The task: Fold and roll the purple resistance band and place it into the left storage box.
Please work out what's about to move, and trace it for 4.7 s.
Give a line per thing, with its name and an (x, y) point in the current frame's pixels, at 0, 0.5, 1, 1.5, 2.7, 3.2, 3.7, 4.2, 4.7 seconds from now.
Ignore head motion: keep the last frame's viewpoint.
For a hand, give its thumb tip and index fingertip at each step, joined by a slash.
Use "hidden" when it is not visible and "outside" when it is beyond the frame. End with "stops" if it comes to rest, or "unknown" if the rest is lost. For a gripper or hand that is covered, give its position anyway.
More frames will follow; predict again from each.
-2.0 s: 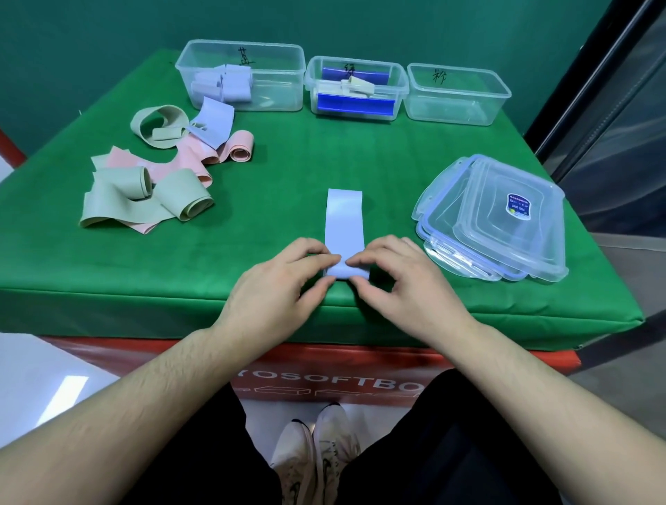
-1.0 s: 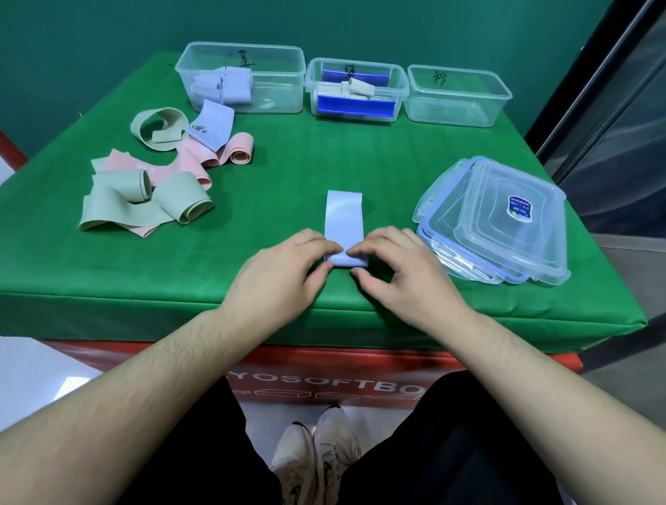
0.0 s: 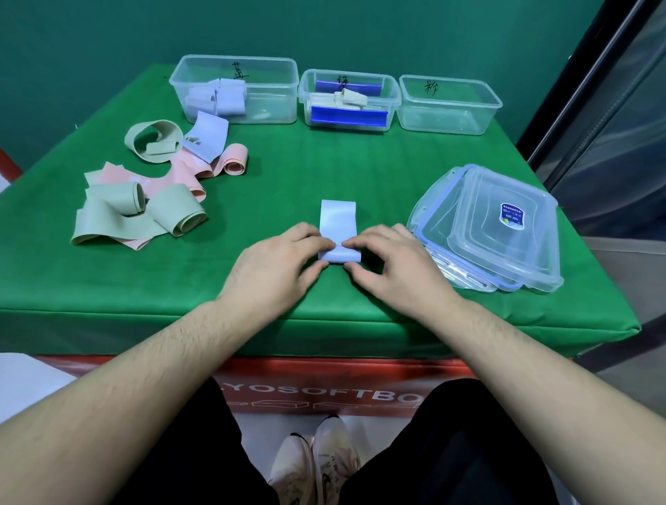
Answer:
purple resistance band: (339, 233) (339, 229) (344, 254) (348, 267) (346, 257) (347, 254) (353, 283) (353, 279) (352, 275)
left hand: (328, 259)/(332, 243) (328, 259)/(335, 237) (329, 284)/(332, 268) (337, 294)/(338, 277) (334, 274)/(339, 257) (337, 270)/(340, 252) (336, 301)/(342, 283) (339, 293)/(343, 272) (339, 283)/(344, 266)
right hand: (347, 262)/(344, 244) (346, 256)/(341, 238) (353, 281)/(347, 262) (357, 297)/(351, 271) (357, 278)/(354, 258) (354, 270)/(350, 252) (364, 301)/(359, 279) (363, 296)/(362, 278) (362, 288)/(361, 272)

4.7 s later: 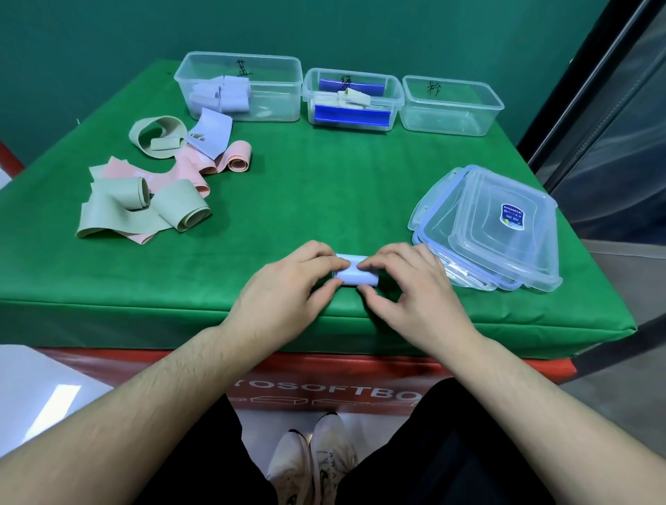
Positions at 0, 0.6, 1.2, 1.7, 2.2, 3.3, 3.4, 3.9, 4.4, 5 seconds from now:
purple resistance band: (355, 272) (355, 267) (355, 255) (356, 239) (336, 196) (228, 94) (228, 85) (230, 60) (234, 80) (238, 100)
left hand: (342, 280)/(347, 262) (340, 275)/(352, 258) (345, 262)/(351, 240) (345, 243)/(350, 219) (310, 194)/(325, 194) (204, 72)/(218, 83) (218, 74)/(223, 78) (222, 49)/(228, 55) (214, 46)/(222, 80) (211, 54)/(225, 94)
right hand: (364, 284)/(363, 269) (364, 275)/(361, 258) (359, 267)/(356, 245) (364, 244)/(359, 224) (326, 200)/(332, 181) (227, 112)/(221, 88) (223, 103)/(221, 78) (237, 67)/(233, 50) (245, 83)/(248, 73) (245, 100)/(246, 93)

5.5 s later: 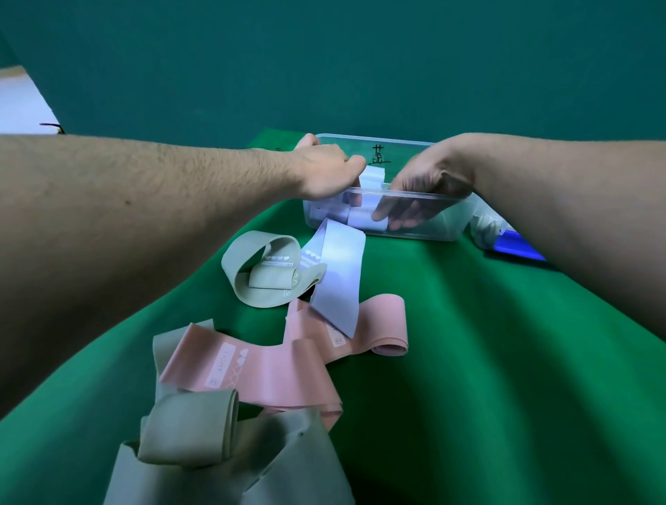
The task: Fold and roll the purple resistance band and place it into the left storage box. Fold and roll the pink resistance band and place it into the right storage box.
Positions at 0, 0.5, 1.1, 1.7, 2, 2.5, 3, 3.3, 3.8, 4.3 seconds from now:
pink resistance band: (366, 328) (366, 328) (366, 328) (381, 324) (388, 324) (503, 386) outside hidden hidden hidden
left hand: (357, 151)/(359, 197) (369, 144)/(353, 189) (391, 275)/(390, 287) (351, 363)/(373, 338) (376, 355)/(374, 335) (546, 457)/(518, 378) outside unknown
right hand: (375, 221)/(384, 222) (380, 184)/(399, 180) (417, 271)/(426, 283) (390, 363)/(393, 310) (378, 362)/(390, 305) (549, 418)/(532, 384) unknown

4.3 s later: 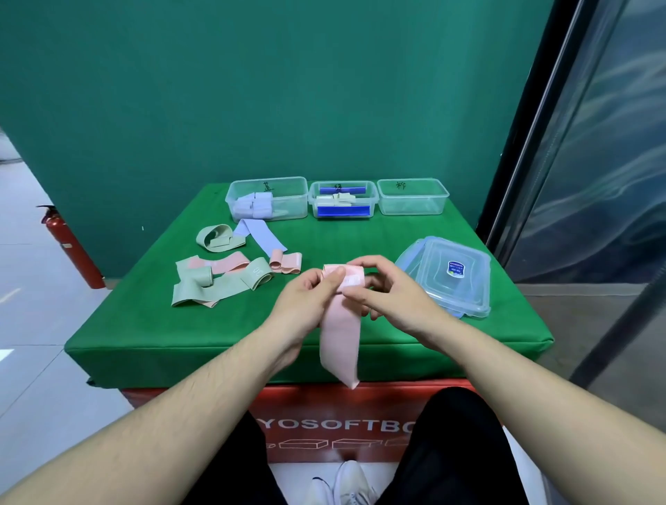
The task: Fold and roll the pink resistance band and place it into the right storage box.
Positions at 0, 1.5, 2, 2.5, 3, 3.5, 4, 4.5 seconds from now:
pink resistance band: (341, 322) (336, 303) (339, 294) (332, 285) stops
left hand: (347, 266)/(344, 286) (324, 250)/(324, 257) (320, 246)/(310, 232) (328, 297)/(328, 291) (333, 330)/(333, 325) (330, 318)/(332, 316) (334, 326)/(332, 319) (333, 320)/(332, 320)
right hand: (344, 287)/(347, 273) (335, 246)/(336, 250) (336, 237)/(337, 232) (337, 291)/(332, 287) (340, 332)/(338, 324) (341, 318)/(340, 314) (338, 324)/(339, 320) (339, 322)/(338, 320)

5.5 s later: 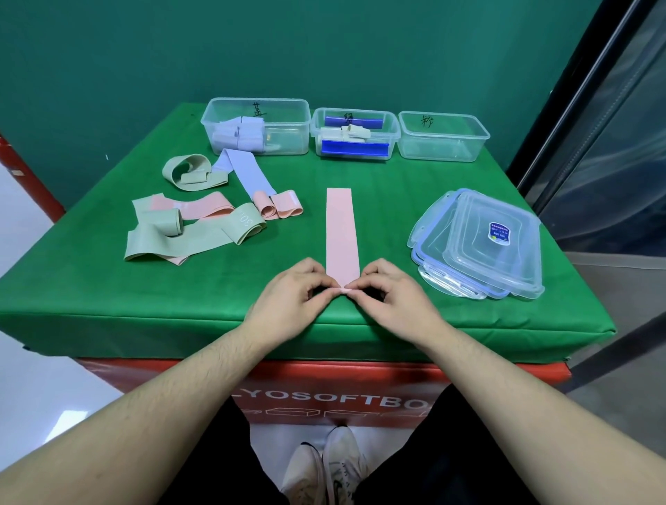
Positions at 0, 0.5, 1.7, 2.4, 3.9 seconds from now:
pink resistance band: (342, 239) (341, 239) (341, 236) (340, 234) (351, 257)
left hand: (340, 290)/(339, 288) (339, 285)/(338, 283) (331, 280)/(336, 274) (328, 273)/(335, 265) (346, 304)/(346, 294)
right hand: (347, 292)/(346, 290) (349, 291)/(346, 278) (350, 284)/(346, 266) (349, 276)/(346, 265) (359, 306)/(354, 297)

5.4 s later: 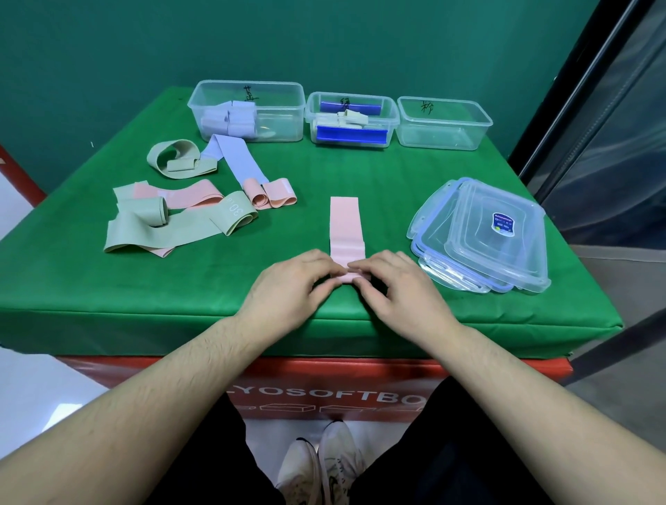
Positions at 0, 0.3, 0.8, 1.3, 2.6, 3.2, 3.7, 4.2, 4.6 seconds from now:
pink resistance band: (348, 239) (347, 239) (346, 237) (346, 241) (344, 254) (344, 250) (343, 248) (343, 248) (348, 270)
left hand: (347, 278)/(347, 271) (345, 275)/(348, 267) (338, 277)/(342, 264) (343, 280)/(343, 271) (342, 289)/(347, 281) (338, 285)/(347, 275) (346, 280)/(346, 271) (342, 277)/(347, 267) (339, 302)/(339, 294)
right hand: (355, 279)/(350, 266) (354, 282)/(351, 270) (356, 278)/(354, 264) (354, 280)/(352, 266) (362, 294)/(355, 279) (361, 290)/(355, 274) (356, 282)/(352, 267) (356, 278)/(353, 267) (362, 303)/(355, 291)

